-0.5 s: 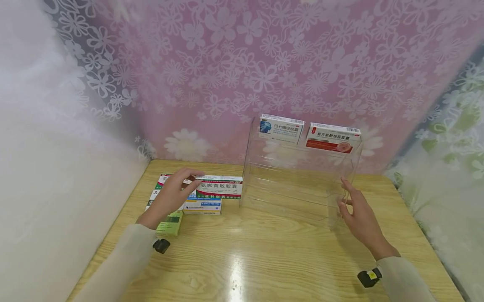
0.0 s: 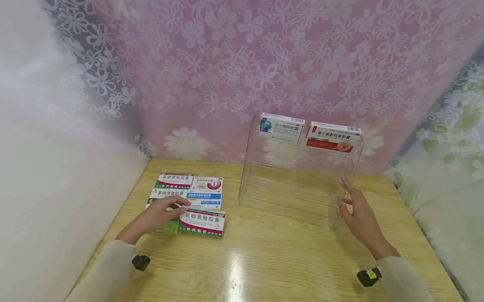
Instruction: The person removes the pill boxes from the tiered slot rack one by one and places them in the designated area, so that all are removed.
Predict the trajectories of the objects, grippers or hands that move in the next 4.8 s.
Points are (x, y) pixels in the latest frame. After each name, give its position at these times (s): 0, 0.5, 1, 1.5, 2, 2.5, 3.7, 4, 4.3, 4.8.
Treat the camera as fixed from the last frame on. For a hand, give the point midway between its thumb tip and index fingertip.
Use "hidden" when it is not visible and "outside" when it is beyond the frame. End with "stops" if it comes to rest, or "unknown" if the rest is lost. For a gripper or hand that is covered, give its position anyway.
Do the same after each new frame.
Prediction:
white pill box with blue head picture: (281, 128) (281, 128) (281, 128) (281, 128) (281, 128) (281, 128) (281, 128) (285, 130) (287, 117) (275, 139)
left hand: (195, 207) (193, 212) (194, 211) (193, 211) (194, 209) (220, 172) (271, 119) (273, 120) (273, 112) (259, 131)

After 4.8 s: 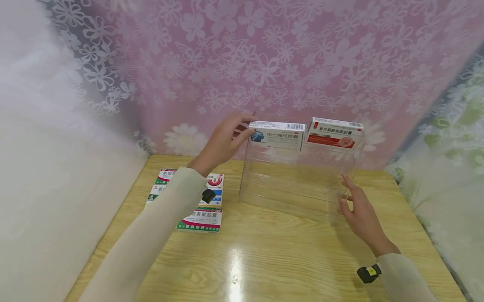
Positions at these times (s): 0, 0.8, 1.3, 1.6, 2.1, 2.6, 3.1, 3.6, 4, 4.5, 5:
white pill box with blue head picture: (277, 135) (205, 182) (160, 225) (154, 241) (151, 241) stops
left hand: (260, 126) (192, 172) (152, 212) (145, 227) (143, 228) (145, 224) (146, 212) (172, 178) (208, 153) (257, 132) (297, 122)

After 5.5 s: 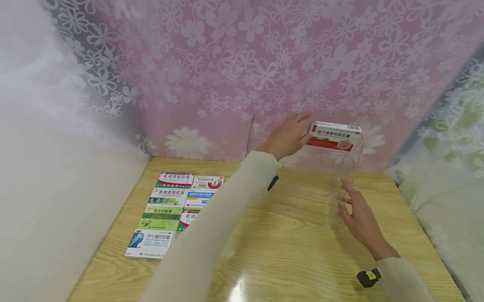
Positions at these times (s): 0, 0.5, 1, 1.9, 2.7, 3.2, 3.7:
white and red pill box: (334, 136) (332, 132) (302, 128) (204, 182) (193, 245) (195, 249) (195, 249)
left hand: (319, 127) (321, 124) (289, 117) (192, 171) (186, 229) (186, 230) (191, 231)

